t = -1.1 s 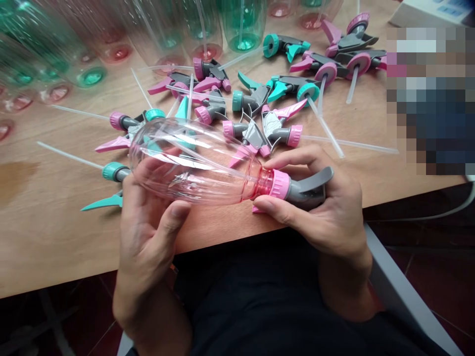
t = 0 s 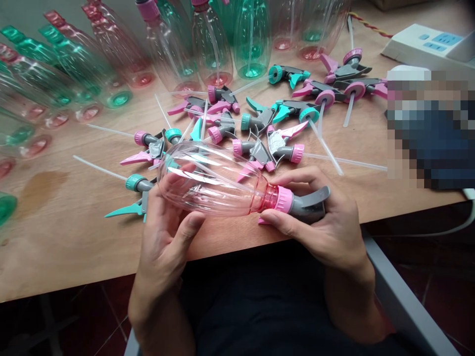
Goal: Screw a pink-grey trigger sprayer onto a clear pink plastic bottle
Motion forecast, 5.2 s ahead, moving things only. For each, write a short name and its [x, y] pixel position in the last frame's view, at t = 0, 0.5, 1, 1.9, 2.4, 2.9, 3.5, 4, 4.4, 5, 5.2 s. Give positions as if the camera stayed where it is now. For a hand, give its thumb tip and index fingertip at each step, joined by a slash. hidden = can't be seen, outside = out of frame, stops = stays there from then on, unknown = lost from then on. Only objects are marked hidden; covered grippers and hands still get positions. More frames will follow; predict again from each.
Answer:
right hand: [255, 227]/[271, 191] [255, 228]/[271, 191] [255, 224]/[273, 193] [256, 223]/[274, 192] [259, 217]/[270, 192] [260, 215]/[269, 191] [259, 218]/[270, 191] [258, 221]/[270, 192] [256, 224]/[271, 191] stops

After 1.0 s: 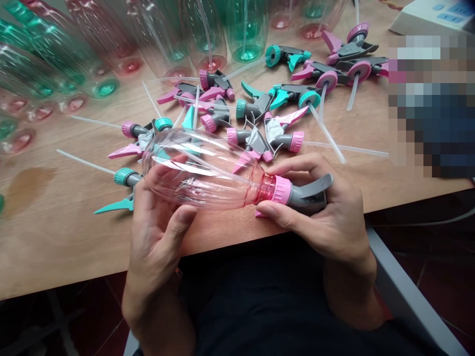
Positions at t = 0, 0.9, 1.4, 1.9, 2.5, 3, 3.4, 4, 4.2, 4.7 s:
right hand: [250, 217]/[269, 183] [251, 216]/[270, 182] [254, 210]/[266, 183] [256, 208]/[265, 182] [255, 210]/[265, 181] [253, 214]/[266, 182] [252, 217]/[266, 182] [253, 214]/[267, 181] [250, 217]/[267, 181] [250, 218]/[267, 183]

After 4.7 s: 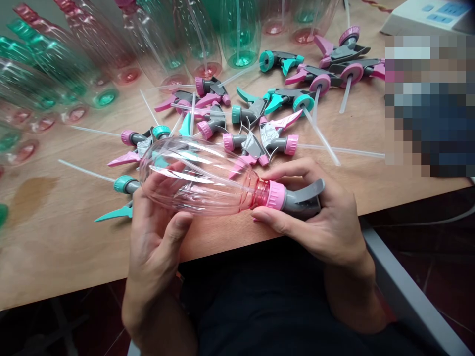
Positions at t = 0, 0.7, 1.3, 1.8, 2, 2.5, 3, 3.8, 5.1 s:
left hand: [189, 212]/[170, 167] [190, 212]/[174, 169] [191, 213]/[177, 171] [191, 213]/[168, 163] [191, 213]/[171, 166] [195, 214]/[179, 172] [194, 215]/[175, 171] [195, 216]/[178, 173] [196, 227]/[187, 176]

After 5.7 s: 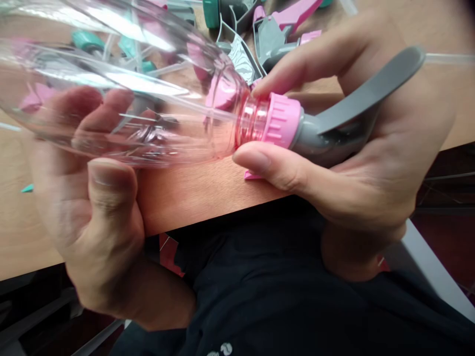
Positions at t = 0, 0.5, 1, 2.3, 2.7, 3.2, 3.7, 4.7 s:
clear pink plastic bottle: [122, 87] [119, 84] [116, 82] [126, 90] [118, 86] [116, 83] [115, 79] [139, 106]

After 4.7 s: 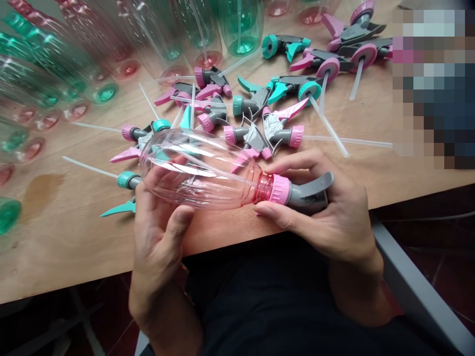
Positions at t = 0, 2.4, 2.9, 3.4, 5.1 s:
clear pink plastic bottle: [202, 171] [197, 165] [194, 162] [200, 164] hidden
pink-grey trigger sprayer: [304, 196] [306, 198] [305, 199] [305, 199] [303, 207]
left hand: [191, 211]/[171, 162] [192, 222]/[178, 165] [185, 220]/[173, 163] [190, 223]/[185, 172] unknown
right hand: [250, 217]/[265, 182] [253, 211]/[281, 177] [249, 211]/[264, 198] [249, 211]/[255, 198] unknown

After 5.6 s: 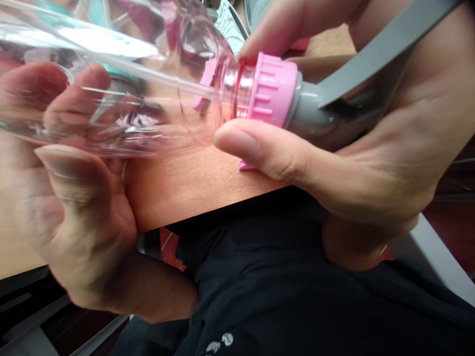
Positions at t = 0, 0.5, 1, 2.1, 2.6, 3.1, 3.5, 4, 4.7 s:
clear pink plastic bottle: hidden hidden [99, 82] [105, 83] [107, 84] [109, 84] [101, 80] [86, 67] [70, 54]

